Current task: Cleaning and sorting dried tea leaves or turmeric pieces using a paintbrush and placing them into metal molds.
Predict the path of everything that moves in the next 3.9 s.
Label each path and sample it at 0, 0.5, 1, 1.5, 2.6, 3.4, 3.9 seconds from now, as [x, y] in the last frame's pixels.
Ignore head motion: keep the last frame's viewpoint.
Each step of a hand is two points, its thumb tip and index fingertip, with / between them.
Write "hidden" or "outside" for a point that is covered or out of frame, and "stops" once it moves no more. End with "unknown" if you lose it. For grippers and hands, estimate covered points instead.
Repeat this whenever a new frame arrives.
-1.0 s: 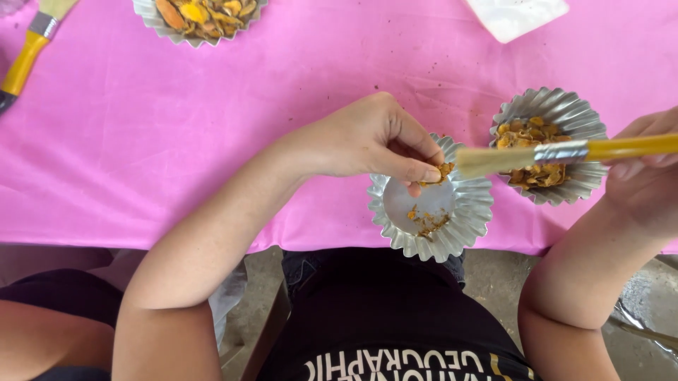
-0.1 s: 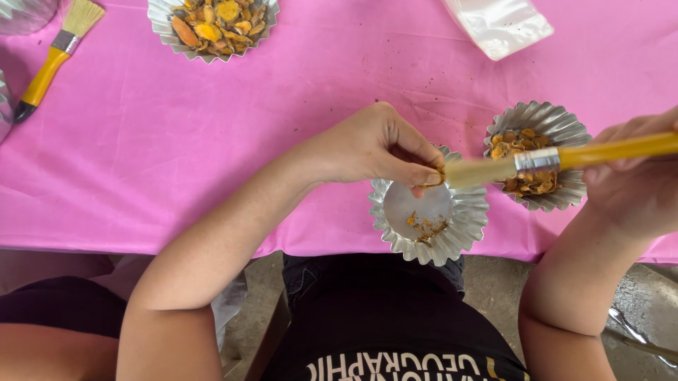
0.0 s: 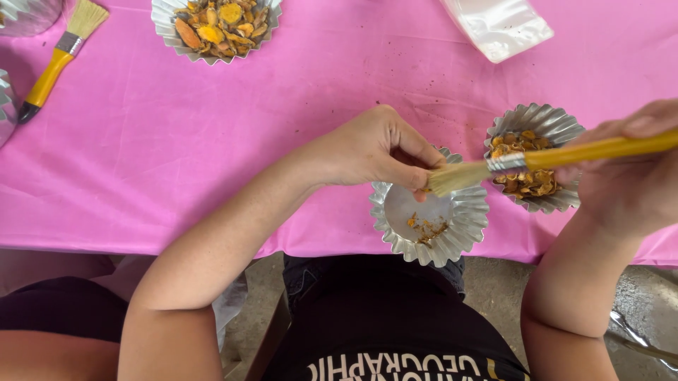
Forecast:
yellow-handled paintbrush: [556, 158] [576, 172] [601, 139] [569, 164] [592, 171] [600, 161] [578, 158]
dried turmeric slice: [432, 178] [450, 157] [451, 154] [449, 137] [451, 120] [455, 137] [450, 137]
left hand: [428, 183]/[447, 183] [450, 163]/[459, 158] [449, 159]/[462, 149] [444, 126]/[462, 114] [444, 124]/[461, 112] [454, 147]/[462, 141] [445, 152]/[457, 136]
right hand: outside/[628, 136] outside/[677, 143] outside/[655, 142] outside/[653, 177] outside outside/[653, 187] outside/[668, 155]

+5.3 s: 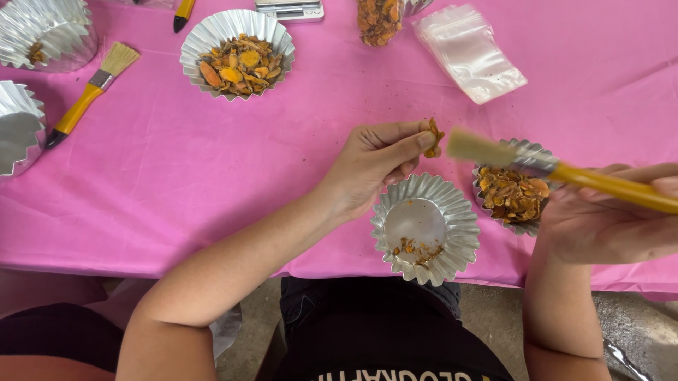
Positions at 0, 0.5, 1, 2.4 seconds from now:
yellow-handled paintbrush: [572, 175] [543, 201] [563, 181] [559, 213]
left hand: [426, 139]/[440, 135] [427, 142]/[439, 132] [434, 155]/[444, 144] [450, 181]/[446, 169]
right hand: outside/[633, 199] [670, 238]/[623, 193] outside/[637, 189] [607, 201]/[587, 219]

